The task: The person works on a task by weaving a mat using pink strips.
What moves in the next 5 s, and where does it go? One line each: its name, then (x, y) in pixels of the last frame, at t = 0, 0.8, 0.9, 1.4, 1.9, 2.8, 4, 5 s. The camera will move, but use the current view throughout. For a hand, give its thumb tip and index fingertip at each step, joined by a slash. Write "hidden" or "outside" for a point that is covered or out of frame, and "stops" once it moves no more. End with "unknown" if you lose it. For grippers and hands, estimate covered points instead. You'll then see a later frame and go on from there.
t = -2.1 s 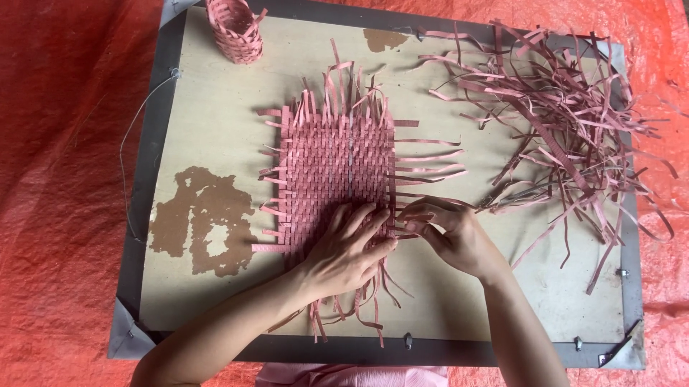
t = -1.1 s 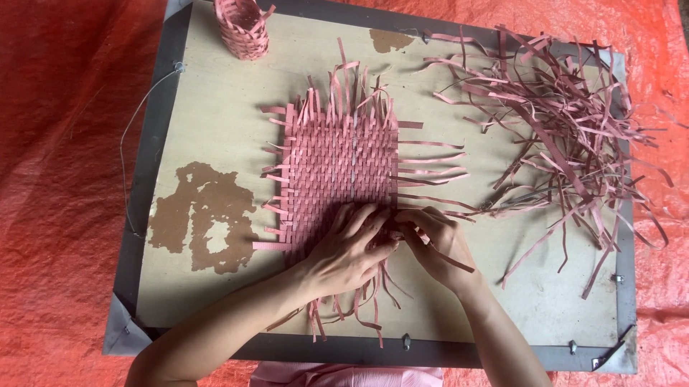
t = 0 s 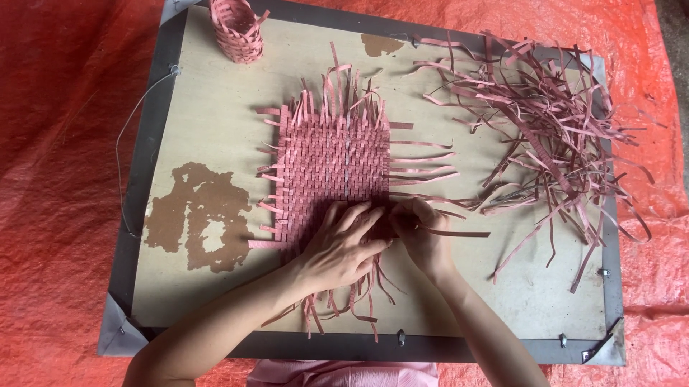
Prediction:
pink weaving strip: (436, 232) (432, 254) (438, 254) (465, 241) (464, 239) (459, 228) (444, 240) (450, 228)
right hand: (395, 218)/(394, 214) (392, 225)/(391, 219) (397, 225)/(397, 218) (413, 227)/(412, 223) (410, 227)/(410, 225) (408, 221)/(408, 218) (394, 220)/(394, 215) (413, 226)/(405, 218)

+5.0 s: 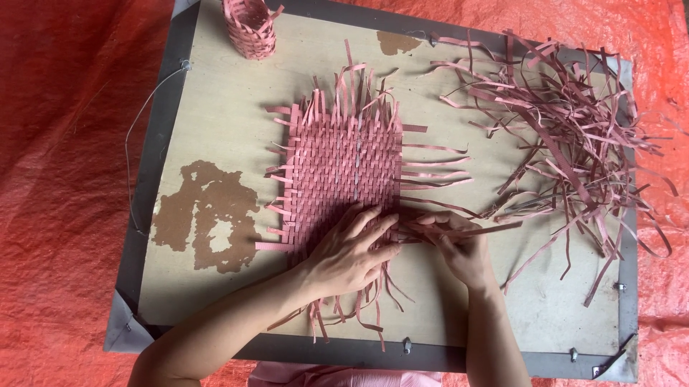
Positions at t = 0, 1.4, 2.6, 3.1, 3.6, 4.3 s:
pink weaving strip: (461, 233) (399, 226) (397, 219) (397, 217) stops
right hand: (423, 229)/(414, 220) (384, 231)/(376, 233) (401, 225)/(407, 229) (400, 222)/(410, 227) (392, 224)/(401, 225) (395, 221)/(398, 225)

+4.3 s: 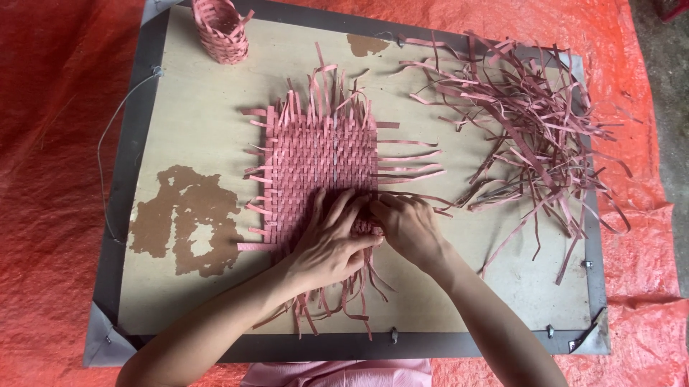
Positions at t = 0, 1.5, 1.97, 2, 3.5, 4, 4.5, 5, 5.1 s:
pink weaving strip: (374, 209) (371, 215) (369, 217) (370, 217) (343, 217) (336, 212) (334, 206) (351, 207) (351, 208)
left hand: (358, 254)/(376, 244) (357, 256)/(375, 246) (358, 255)/(368, 250) (358, 255)/(369, 250) (322, 218)/(329, 220) (306, 212)/(319, 212) (346, 212)/(327, 150) (352, 210)/(342, 212) (350, 208)/(343, 212)
right hand: (376, 216)/(379, 219) (378, 219)/(375, 221) (374, 238)/(366, 222) (377, 240)/(369, 223) (378, 249)/(378, 218) (377, 247)/(378, 208) (374, 243)/(380, 220) (372, 243)/(368, 196) (374, 244)/(368, 200)

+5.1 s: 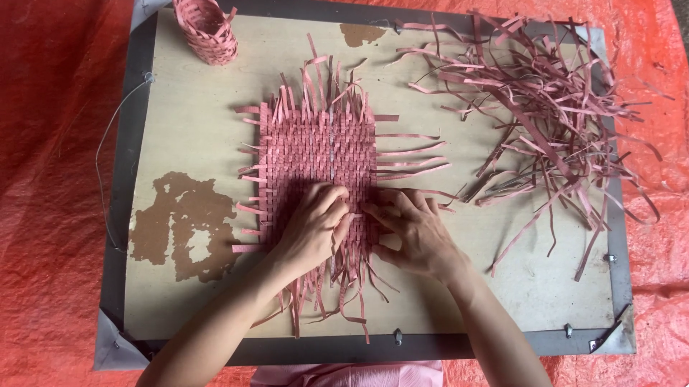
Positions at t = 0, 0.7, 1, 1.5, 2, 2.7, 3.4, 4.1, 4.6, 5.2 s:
pink weaving strip: hidden hidden hidden hidden hidden hidden hidden (350, 222) (361, 269) (368, 229)
left hand: (350, 215)/(343, 218) (347, 219)/(341, 223) (345, 219)/(341, 224) (344, 216)/(342, 222) (346, 217)/(341, 222) (346, 217)/(342, 221) (348, 224)/(346, 227) (370, 265)/(350, 248) (366, 273)/(364, 248) (371, 275)/(374, 234)
right hand: (375, 251)/(367, 206) (372, 256)/(366, 218) (368, 254)/(372, 228) (367, 249)/(372, 220) (377, 249)/(383, 223) (372, 244)/(375, 238) (358, 215)/(349, 210) (352, 226)/(346, 232) (355, 250)/(341, 240) (383, 229)/(370, 225)

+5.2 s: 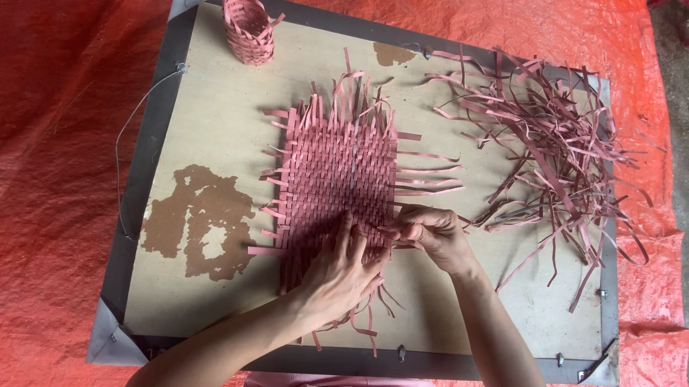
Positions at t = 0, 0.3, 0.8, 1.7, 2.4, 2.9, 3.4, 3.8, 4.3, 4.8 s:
pink weaving strip: (392, 230) (385, 217) (391, 198) (399, 236) (402, 255) stops
left hand: (384, 277)/(393, 236) (384, 277)/(386, 241) (383, 280)/(386, 240) (382, 274)/(384, 251) (381, 277)/(382, 252) (373, 277)/(366, 274) (386, 281)/(392, 254) (384, 282)/(381, 262) (386, 281)/(388, 255) (385, 282)/(381, 264)
right hand: (409, 231)/(394, 226) (400, 227)/(396, 239) (399, 215)/(390, 201) (401, 236)/(393, 231) (398, 247)/(392, 241) (387, 239)/(393, 248) (397, 241)/(392, 239) (398, 245)/(399, 247) (397, 241)/(398, 246) (391, 243)/(390, 238)

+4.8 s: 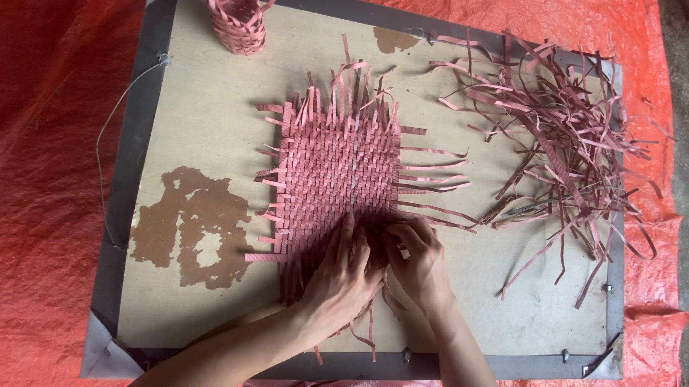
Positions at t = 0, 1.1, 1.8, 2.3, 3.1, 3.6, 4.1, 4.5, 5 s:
pink woven mat: (338, 201) (338, 193) (335, 189) (337, 187) (337, 191) (339, 192) (340, 191) stops
pink weaving strip: (398, 247) (390, 225) (365, 215) (357, 217) (357, 220) (360, 223) (358, 220) (356, 218) (371, 223)
left hand: (381, 276)/(377, 258) (369, 249)/(375, 228) (342, 225)/(349, 211) (338, 222)/(340, 215) (342, 224)/(338, 228) (346, 228)/(338, 227) (339, 227)/(332, 228) (336, 225)/(328, 234) (366, 233)/(349, 225)
right hand: (387, 236)/(386, 232) (392, 226)/(392, 223) (400, 227)/(395, 223) (391, 218)/(388, 210) (391, 222)/(386, 213) (379, 216)/(381, 215) (379, 221)/(382, 215) (383, 213)/(382, 207) (371, 204)/(365, 202)

